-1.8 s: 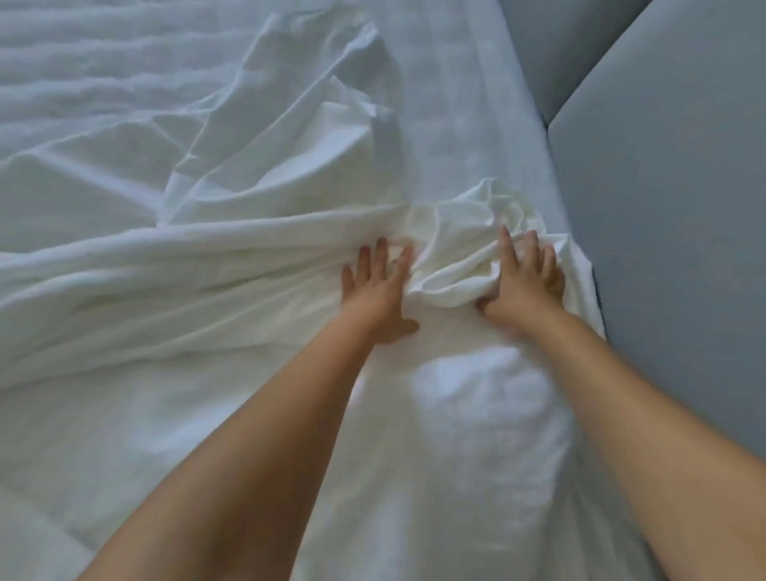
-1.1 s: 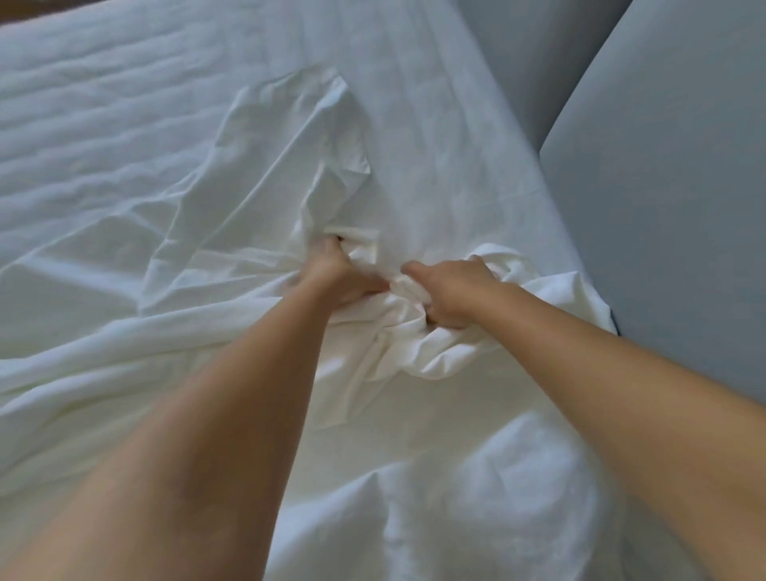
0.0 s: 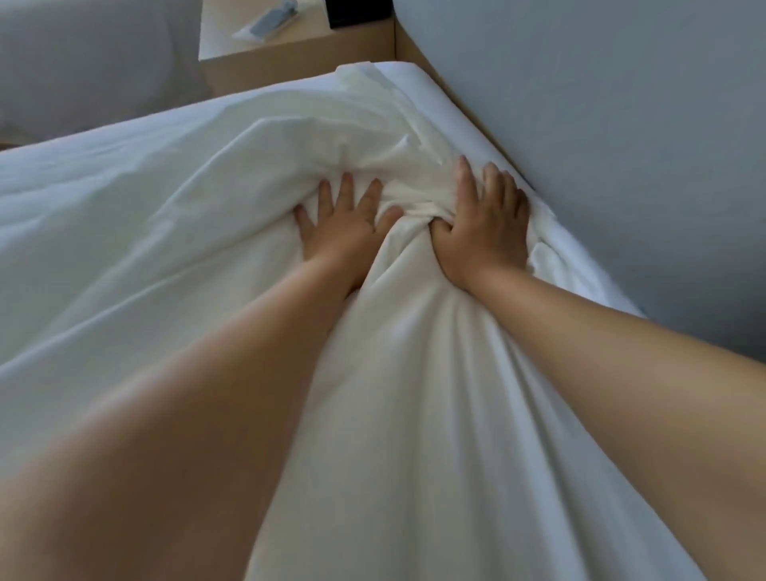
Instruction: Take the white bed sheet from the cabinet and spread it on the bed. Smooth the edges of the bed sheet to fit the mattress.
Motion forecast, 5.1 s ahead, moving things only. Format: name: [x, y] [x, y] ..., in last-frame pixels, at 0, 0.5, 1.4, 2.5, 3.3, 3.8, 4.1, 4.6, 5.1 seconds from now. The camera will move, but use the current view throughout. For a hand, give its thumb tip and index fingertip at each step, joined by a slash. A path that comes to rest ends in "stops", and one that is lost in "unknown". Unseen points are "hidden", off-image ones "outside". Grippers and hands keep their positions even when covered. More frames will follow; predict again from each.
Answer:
white bed sheet: [383, 335] [334, 428] hidden hidden hidden outside stops
left hand: [395, 206]/[376, 174] [390, 447]/[366, 353] unknown
right hand: [436, 213]/[463, 158] [433, 426]/[445, 345] unknown

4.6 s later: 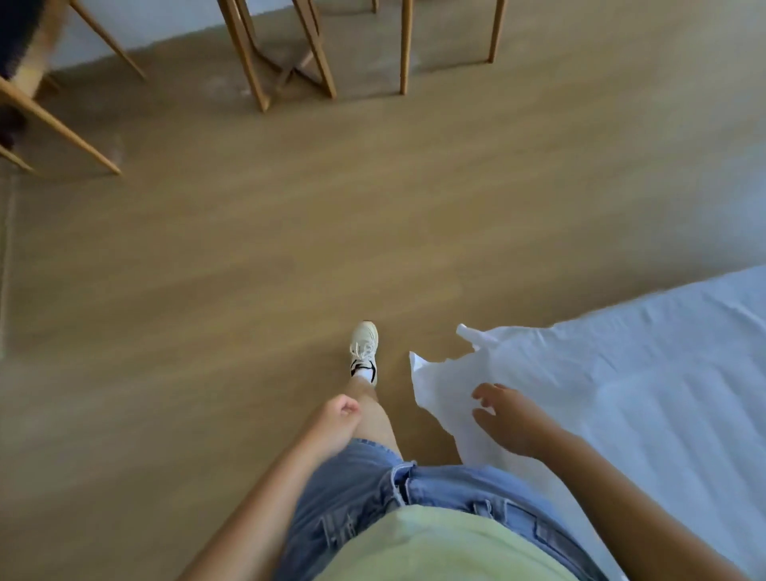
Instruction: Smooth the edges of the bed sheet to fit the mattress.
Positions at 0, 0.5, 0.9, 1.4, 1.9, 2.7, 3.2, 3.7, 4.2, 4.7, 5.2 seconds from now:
white bed sheet: [745, 564] [745, 564] [745, 564] [745, 564] [745, 564] [745, 564] [745, 564] [745, 564] [745, 564] outside outside
left hand: [361, 412]/[365, 414] [385, 149]/[388, 144] [587, 54]/[582, 62] outside outside outside outside outside outside outside outside
right hand: [474, 405]/[470, 388] [508, 217]/[506, 224] [644, 125]/[636, 137] outside outside outside outside outside outside outside outside

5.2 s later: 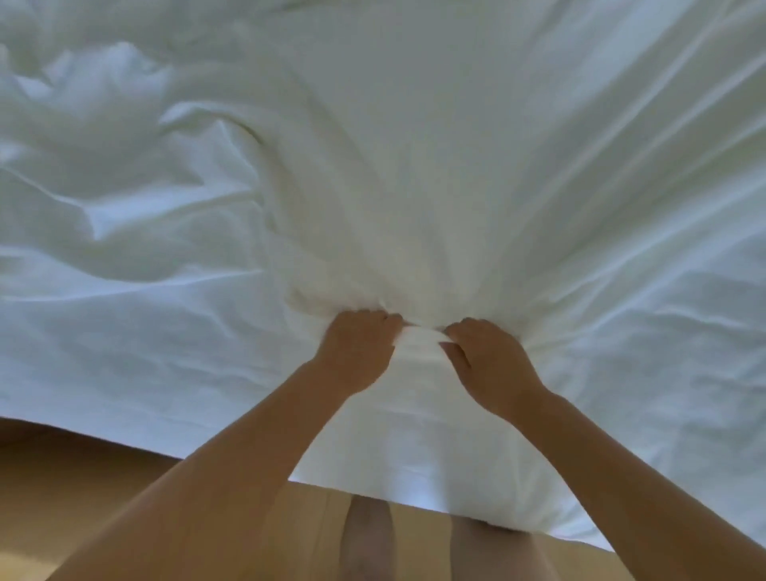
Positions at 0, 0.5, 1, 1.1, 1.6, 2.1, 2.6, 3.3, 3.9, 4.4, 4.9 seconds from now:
white bed sheet: [383, 156] [352, 170] [241, 219] [216, 238] [231, 262] [250, 150] [291, 141] [30, 219] [4, 299] [149, 245] [348, 240]
left hand: [399, 332]/[405, 306] [217, 263]/[226, 277] [35, 379]/[32, 387] [27, 405]/[28, 400] [125, 383]/[131, 377] [149, 195]/[154, 184] [161, 250]/[173, 270] outside outside [92, 443]/[74, 411] [409, 415]/[392, 361]
right hand: [441, 337]/[438, 325] [398, 344]/[384, 278] [354, 367]/[342, 383] [337, 415]/[325, 415] [261, 435]/[244, 385] [330, 230]/[316, 238] [293, 304]/[291, 287] [56, 422]/[42, 463] outside [126, 460]/[136, 416] [498, 370]/[524, 348]

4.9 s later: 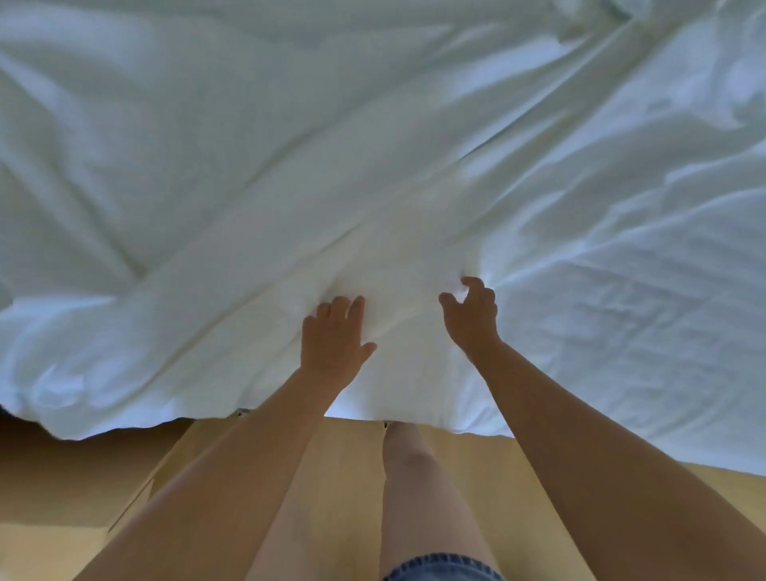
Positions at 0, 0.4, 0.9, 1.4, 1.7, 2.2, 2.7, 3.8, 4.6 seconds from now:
white bed sheet: [323, 180] [416, 184] [562, 247] [629, 296] [747, 347] outside outside outside outside
left hand: [373, 336]/[356, 293] [473, 380]/[468, 397] [656, 355]/[622, 338] [694, 410]/[665, 382] [738, 460]/[732, 453] outside outside outside outside
right hand: [444, 294]/[461, 279] [513, 255]/[504, 276] [593, 400]/[604, 404] [750, 406]/[756, 401] [718, 491]/[727, 484] outside outside outside outside

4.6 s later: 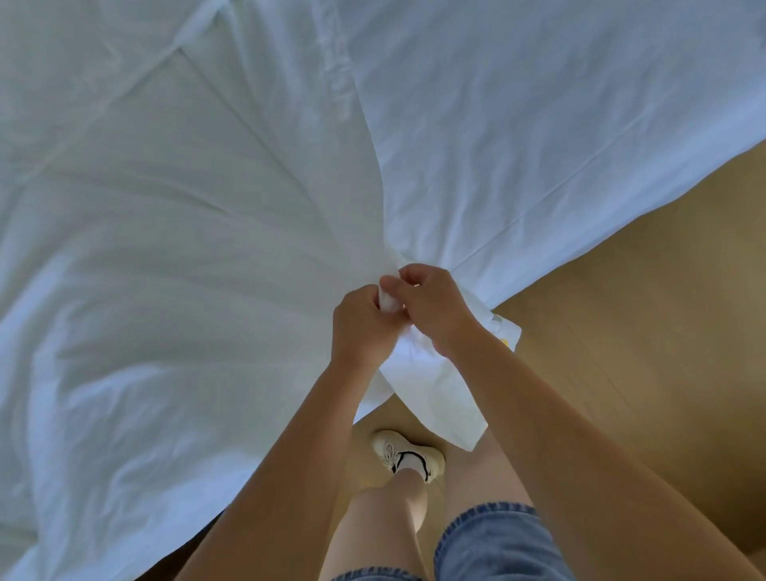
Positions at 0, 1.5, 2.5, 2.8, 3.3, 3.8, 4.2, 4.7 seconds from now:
white bed sheet: [191, 264] [75, 167] [78, 192] [165, 231] [252, 280] [234, 243] [236, 268] [201, 258]
left hand: [405, 304]/[392, 322] [303, 210]/[309, 214] [259, 195]/[271, 194] [356, 252]/[349, 250] [406, 354]/[397, 359] [438, 178]/[437, 176] [485, 313]/[470, 317] [463, 204]/[468, 212]
right hand: [380, 277]/[391, 298] [286, 185]/[309, 213] [293, 245]/[302, 251] [323, 228]/[330, 230] [436, 339]/[439, 332] [469, 274]/[440, 281] [509, 245]/[500, 241] [441, 286]/[452, 286]

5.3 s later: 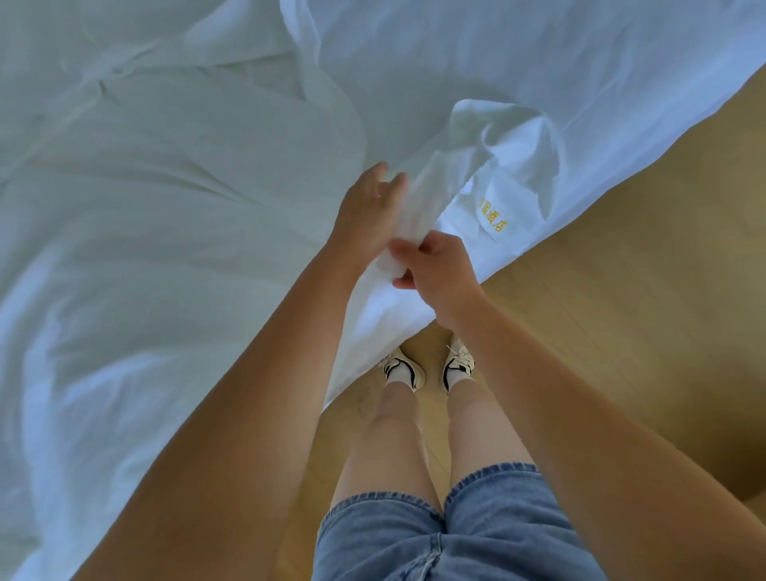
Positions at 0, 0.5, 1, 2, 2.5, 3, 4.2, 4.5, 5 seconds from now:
white bed sheet: [180, 252] [126, 319] [63, 335] outside [115, 246] [247, 90] [339, 116] [341, 43] outside
left hand: [399, 170]/[389, 156] [340, 331]/[321, 357] [248, 336]/[247, 319] [231, 315]/[244, 315] [336, 224]/[353, 222] [539, 1]/outside [484, 118]/[433, 114] outside/[485, 18] outside
right hand: [395, 245]/[392, 255] [329, 279]/[333, 293] [323, 232]/[324, 239] [224, 266]/[219, 253] [457, 33]/[457, 41] outside [662, 36]/[650, 39] outside outside

